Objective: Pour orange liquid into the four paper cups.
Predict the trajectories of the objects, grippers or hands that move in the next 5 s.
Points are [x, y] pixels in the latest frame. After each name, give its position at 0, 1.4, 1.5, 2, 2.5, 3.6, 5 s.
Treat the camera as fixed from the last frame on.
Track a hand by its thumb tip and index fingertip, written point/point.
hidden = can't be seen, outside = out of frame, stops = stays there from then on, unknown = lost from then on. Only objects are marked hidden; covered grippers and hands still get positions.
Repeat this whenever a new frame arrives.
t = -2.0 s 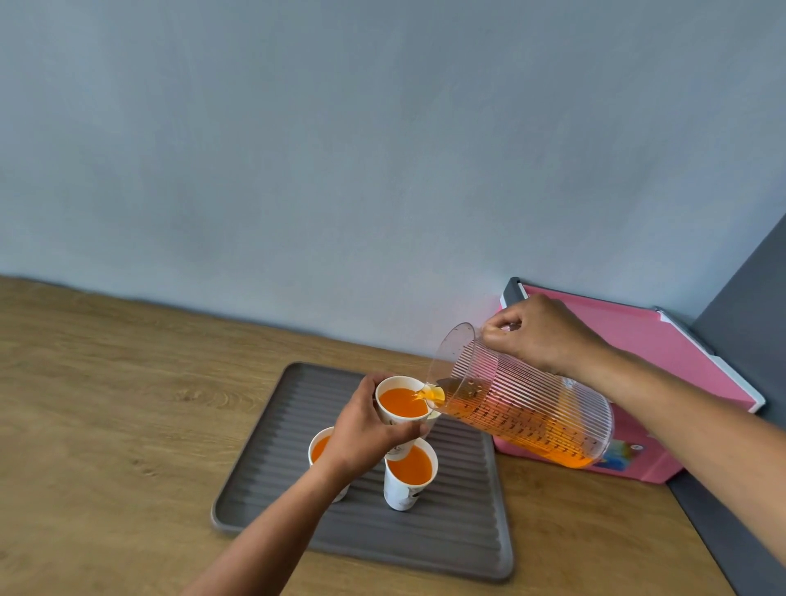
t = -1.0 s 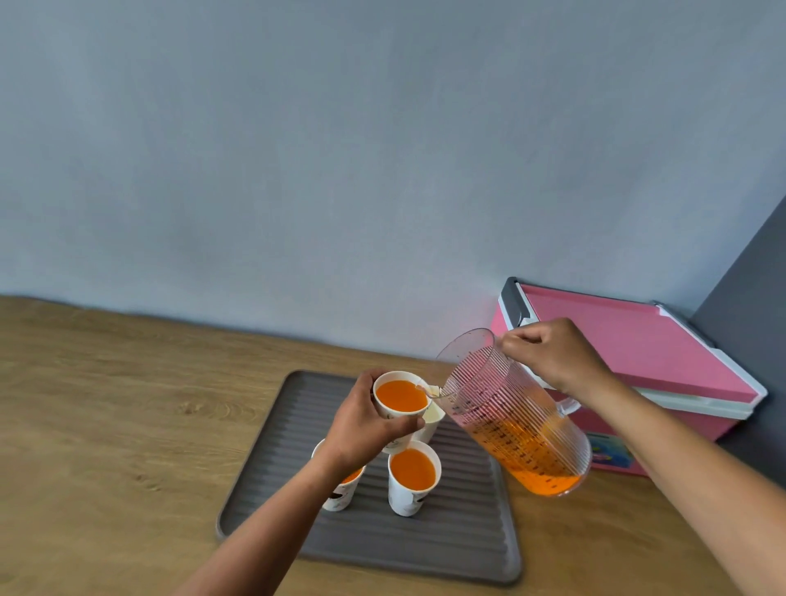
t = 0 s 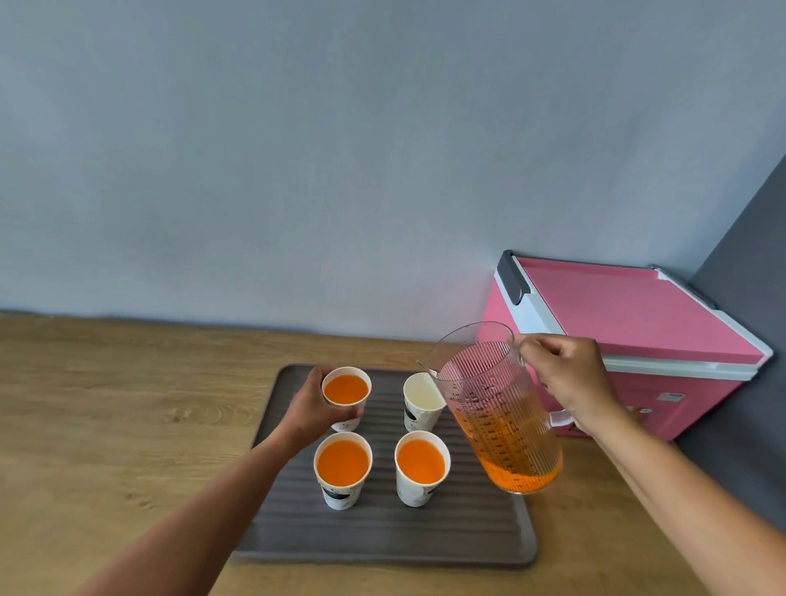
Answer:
clear measuring pitcher: [495, 409] [547, 427] [551, 428] [572, 406] [589, 395] [601, 387] [596, 381]
white paper cup: [422, 402] [428, 401] [430, 401] [450, 366] [457, 395] [463, 408] [462, 407]
left hand: [364, 412]/[340, 372] [442, 415]/[423, 368] [443, 413]/[423, 369] [465, 386]/[444, 329] [479, 414]/[451, 356] [489, 421]/[458, 365] [489, 420]/[457, 365]
right hand: [516, 336]/[507, 352] [564, 357]/[556, 372] [569, 358]/[560, 366] [579, 332]/[569, 340] [559, 319]/[562, 330] [546, 314]/[589, 344] [537, 312]/[561, 326]

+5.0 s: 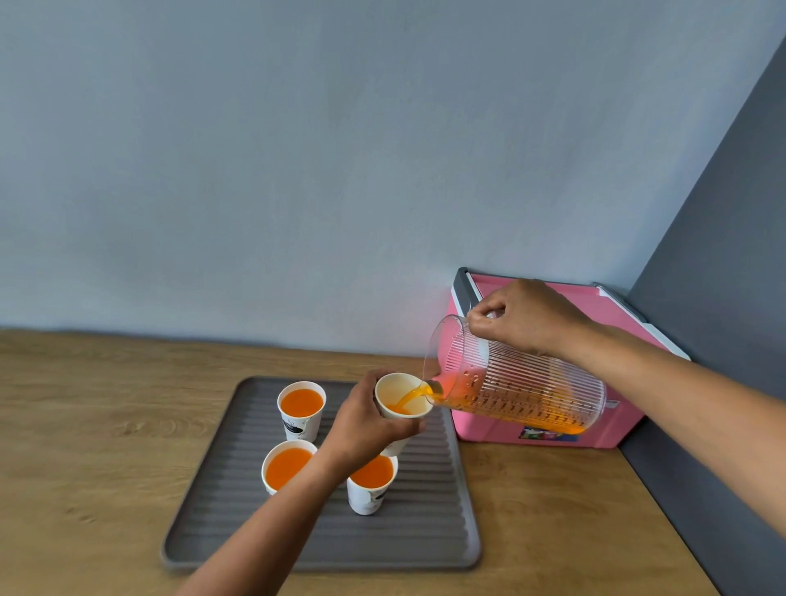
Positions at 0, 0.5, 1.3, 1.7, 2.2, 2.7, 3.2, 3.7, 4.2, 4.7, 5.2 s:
clear measuring pitcher: [516, 381] [515, 379] [520, 378] [522, 379] [520, 378] [519, 378] [521, 379] [521, 379] [520, 384] [493, 402] [485, 411]
white paper cup: [402, 409] [401, 410] [405, 411] [406, 413] [404, 414] [404, 413] [406, 414] [406, 416] [404, 409] [400, 389] [378, 393]
left hand: [427, 422]/[400, 371] [427, 423]/[400, 372] [431, 422]/[401, 373] [431, 424]/[402, 376] [430, 426]/[402, 377] [430, 425]/[401, 378] [432, 426]/[403, 377] [432, 426]/[403, 379] [428, 420]/[400, 372] [422, 398]/[395, 354] [393, 406]/[373, 364]
right hand: [468, 319]/[484, 331] [465, 318]/[463, 325] [467, 316]/[495, 332] [468, 316]/[497, 331] [463, 319]/[481, 334] [463, 321]/[476, 335] [466, 321]/[492, 338] [467, 322]/[495, 339] [478, 320]/[497, 346] [506, 330]/[503, 352] [512, 347]/[511, 370]

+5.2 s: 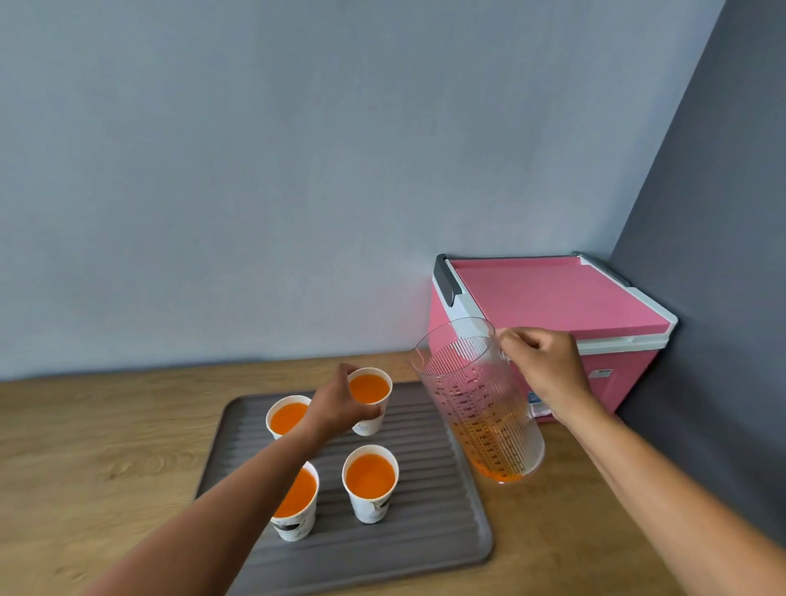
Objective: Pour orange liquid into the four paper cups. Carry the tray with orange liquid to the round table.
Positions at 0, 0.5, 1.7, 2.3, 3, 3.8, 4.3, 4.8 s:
clear measuring pitcher: [480, 401] [483, 410] [575, 437] [581, 438] [594, 441] stops
white paper cup: [368, 398] [364, 416] stops
white paper cup: [295, 503] [295, 503] [295, 503] [295, 503] [295, 503] [292, 498] [295, 486] [296, 483]
left hand: [386, 409]/[360, 368] [375, 435]/[354, 391] [600, 431]/[582, 398] [605, 444]/[571, 389] [429, 430]/[430, 407] [315, 531]/[283, 479] [308, 515]/[281, 471] [308, 524]/[276, 454]
right hand: [498, 334]/[500, 358] [502, 345]/[505, 371] [646, 411]/[637, 405] [665, 423]/[649, 407] [503, 440]/[497, 416] [362, 524]/[379, 466] [348, 512]/[366, 468] [342, 529]/[379, 453]

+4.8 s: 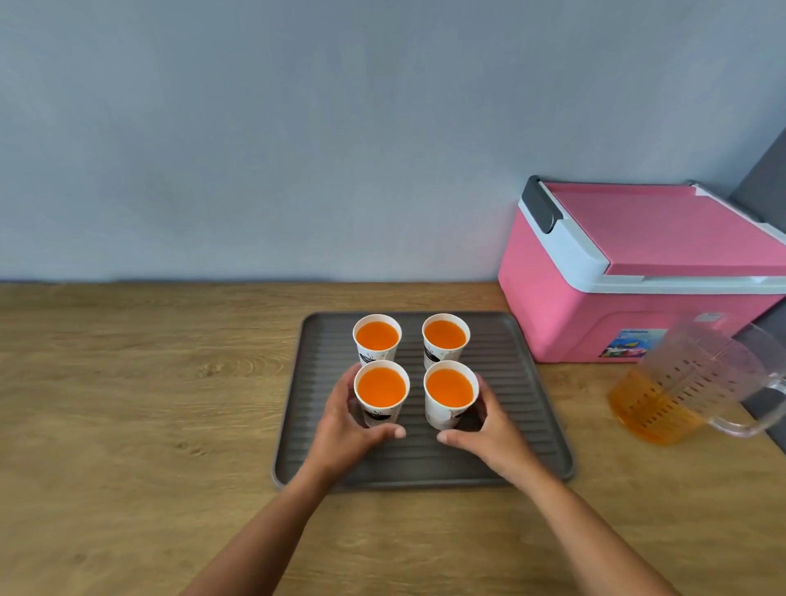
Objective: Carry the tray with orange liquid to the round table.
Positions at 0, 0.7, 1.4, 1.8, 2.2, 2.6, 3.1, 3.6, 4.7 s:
gray ribbed tray: [418, 398] [418, 398] [418, 398] [418, 398] [409, 408] [412, 399] [412, 421] [427, 495] outside
white paper cup: [377, 339] [377, 339] [382, 338] [379, 340] [379, 340] [381, 337] [379, 357] [386, 405] outside
white paper cup: [445, 339] [445, 338] [446, 338] [443, 340] [443, 340] [447, 338] [446, 358] [465, 405] outside
white paper cup: [381, 394] [381, 396] [381, 396] [381, 396] [381, 396] [382, 393] [377, 416] [383, 480] outside
white paper cup: [450, 394] [448, 396] [448, 396] [448, 396] [448, 396] [449, 393] [447, 417] [467, 484] outside
left hand: [407, 430]/[367, 367] [385, 352]/[371, 309] [390, 348]/[375, 307] [372, 322]/[356, 301] [305, 382]/[289, 355] [302, 379]/[291, 354] [291, 396]/[286, 365] [281, 457]/[277, 416] [421, 568]/[439, 511]
right hand: [434, 438]/[463, 375] [436, 347]/[459, 308] [441, 348]/[458, 310] [461, 325]/[476, 305] [515, 387]/[530, 377] [531, 384]/[542, 365] [550, 411]/[547, 387] [592, 478]/[587, 447] outside

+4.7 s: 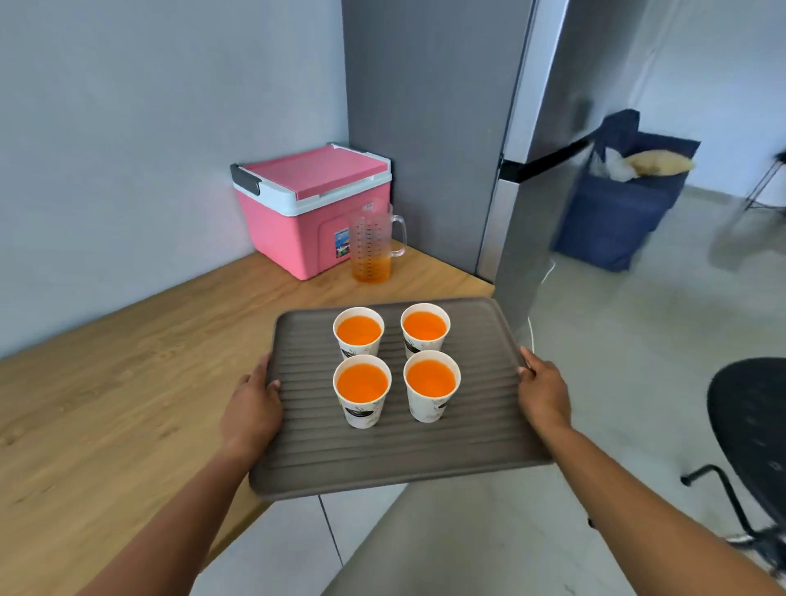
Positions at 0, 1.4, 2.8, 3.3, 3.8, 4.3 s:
gray ribbed tray: [395, 394] outside outside outside outside outside
white paper cup: [359, 334] outside outside outside outside outside
white paper cup: [425, 329] outside outside outside outside outside
white paper cup: [362, 391] outside outside outside outside outside
white paper cup: [431, 386] outside outside outside outside outside
left hand: [276, 379]/[271, 350] [699, 395]/[701, 373] outside outside outside outside
right hand: [526, 367]/[522, 348] outside outside outside outside outside

